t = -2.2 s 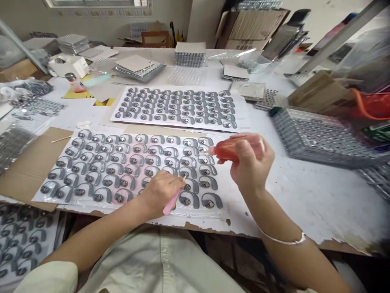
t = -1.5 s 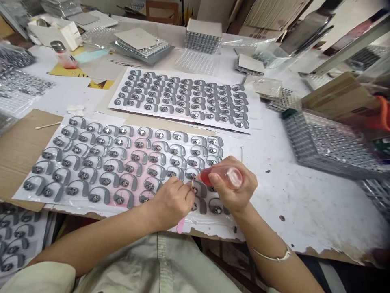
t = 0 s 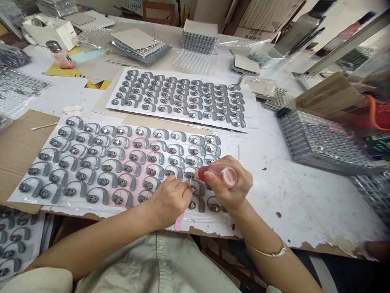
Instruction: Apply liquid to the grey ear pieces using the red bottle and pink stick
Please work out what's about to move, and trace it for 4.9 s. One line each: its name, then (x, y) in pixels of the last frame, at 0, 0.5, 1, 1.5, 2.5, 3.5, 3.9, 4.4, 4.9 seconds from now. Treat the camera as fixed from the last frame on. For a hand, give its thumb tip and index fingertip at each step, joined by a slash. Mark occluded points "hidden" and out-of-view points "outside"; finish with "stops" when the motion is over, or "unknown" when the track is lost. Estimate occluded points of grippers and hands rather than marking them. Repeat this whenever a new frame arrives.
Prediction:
red squeeze bottle with needle tip: (217, 174) (218, 175) (223, 175) (219, 175) (220, 177) (220, 180) stops
pink stick tool: (182, 208) (182, 207) (182, 208) (182, 208) (181, 207) (183, 193) (179, 172) (176, 169) (175, 167)
left hand: (189, 191)/(187, 197) (188, 190)/(186, 198) (189, 190)/(185, 199) (188, 189)/(185, 199) (189, 190)/(187, 196) (186, 188)/(191, 192) (189, 178)/(189, 181) (188, 177)/(188, 177) (188, 177)/(187, 175)
right hand: (204, 170)/(211, 171) (205, 171)/(211, 172) (209, 171)/(215, 172) (205, 170)/(210, 173) (206, 172)/(212, 173) (206, 175)/(213, 178) stops

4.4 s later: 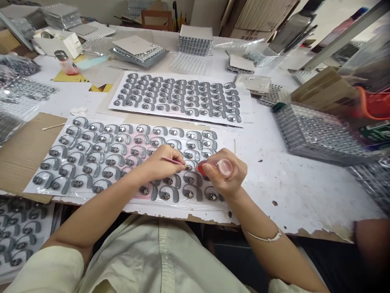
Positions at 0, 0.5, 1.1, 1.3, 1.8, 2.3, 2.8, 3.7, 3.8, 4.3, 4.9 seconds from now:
red squeeze bottle with needle tip: (215, 168) (214, 169) (211, 172) (211, 172) (212, 171) (211, 172) (324, 173) (217, 181) (216, 180) (212, 180) (212, 181)
pink stick tool: (174, 161) (174, 160) (172, 157) (172, 157) (172, 156) (172, 157) (170, 157) (179, 213) stops
left hand: (185, 167)/(186, 168) (185, 167)/(185, 167) (185, 167)/(184, 165) (184, 167)/(184, 164) (184, 167)/(184, 165) (185, 167)/(184, 164) (183, 162)/(184, 163) (186, 195)/(184, 203) stops
right hand: (202, 163)/(208, 165) (200, 165)/(206, 166) (198, 168)/(203, 169) (198, 168)/(203, 168) (200, 169)/(204, 166) (197, 167)/(201, 167) (389, 168)/(312, 159) (209, 174)/(214, 174) (207, 175)/(211, 174) (201, 175)/(208, 174) (202, 174)/(207, 175)

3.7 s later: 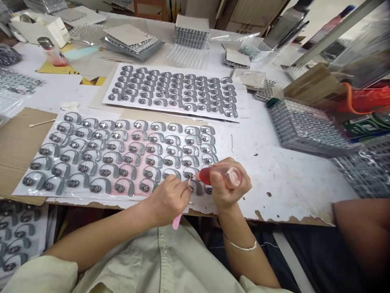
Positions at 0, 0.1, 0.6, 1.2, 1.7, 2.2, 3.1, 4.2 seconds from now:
right hand: (211, 170)/(215, 169) (209, 170)/(213, 169) (202, 170)/(210, 169) (204, 169)/(209, 170) (207, 169)/(213, 169) (205, 170)/(212, 170) (213, 174)/(219, 174) (207, 176)/(215, 175)

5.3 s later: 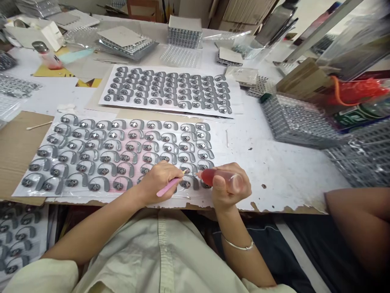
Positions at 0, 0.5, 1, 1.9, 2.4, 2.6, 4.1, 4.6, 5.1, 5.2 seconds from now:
red squeeze bottle with needle tip: (221, 179) (219, 178) (216, 178) (218, 180) (213, 180) (211, 180) (224, 175) (208, 179) stops
pink stick tool: (170, 186) (170, 185) (169, 184) (168, 178) (168, 176) (168, 173) (171, 222) stops
left hand: (179, 178)/(184, 181) (178, 179)/(183, 181) (180, 178)/(184, 180) (178, 177)/(183, 178) (179, 175)/(182, 177) (180, 173)/(181, 175) (180, 201)/(185, 203) (182, 203)/(181, 207) stops
right hand: (212, 173)/(216, 171) (210, 171)/(215, 169) (207, 173)/(213, 170) (210, 175)/(214, 172) (204, 175)/(210, 172) (202, 176)/(208, 171) (225, 177)/(214, 167) (197, 180)/(199, 177) (193, 179)/(197, 176) (194, 179)/(198, 175)

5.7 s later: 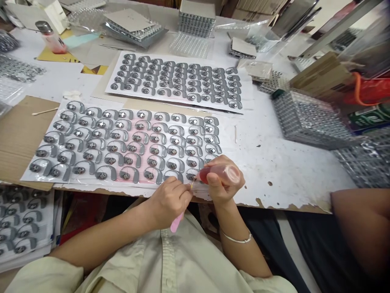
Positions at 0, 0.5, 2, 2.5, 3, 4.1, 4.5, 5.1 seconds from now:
red squeeze bottle with needle tip: (219, 173) (219, 173) (224, 178) (224, 180) (226, 182) (259, 198) (243, 192) (234, 189)
pink stick tool: (179, 213) (179, 213) (179, 212) (179, 211) (177, 204) (175, 189) (173, 186) (173, 186)
left hand: (187, 195)/(187, 200) (188, 196)/(189, 198) (188, 195)/(190, 197) (188, 195)/(192, 197) (186, 190)/(192, 194) (186, 185)/(189, 191) stops
right hand: (207, 172)/(208, 169) (206, 171)/(209, 171) (211, 175)/(213, 171) (210, 175)/(214, 173) (211, 177)/(214, 177) (269, 202)/(252, 184) (237, 187)/(236, 186) (226, 183)/(227, 182)

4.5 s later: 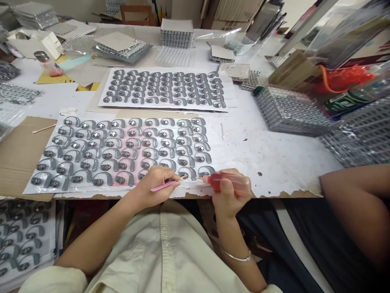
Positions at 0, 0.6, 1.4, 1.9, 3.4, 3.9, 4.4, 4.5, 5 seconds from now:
red squeeze bottle with needle tip: (227, 182) (220, 181) (218, 183) (216, 183) (217, 187) (280, 165) (244, 171) (242, 172) (234, 171)
pink stick tool: (165, 185) (165, 184) (164, 179) (165, 177) (164, 178) (175, 193) (197, 207) (200, 210) (202, 214)
left hand: (176, 182)/(181, 186) (177, 182)/(181, 185) (177, 180)/(179, 182) (177, 179)/(180, 181) (178, 179)/(180, 181) (190, 184)/(195, 183) (204, 191)/(207, 191) (206, 190)/(206, 194) (207, 190)/(205, 198)
right hand: (222, 179)/(222, 178) (212, 176)/(213, 176) (210, 177)/(211, 178) (207, 180)/(210, 178) (209, 185)/(213, 180) (291, 163)/(276, 154) (237, 170)/(236, 164) (232, 170)/(234, 164) (221, 170)/(226, 165)

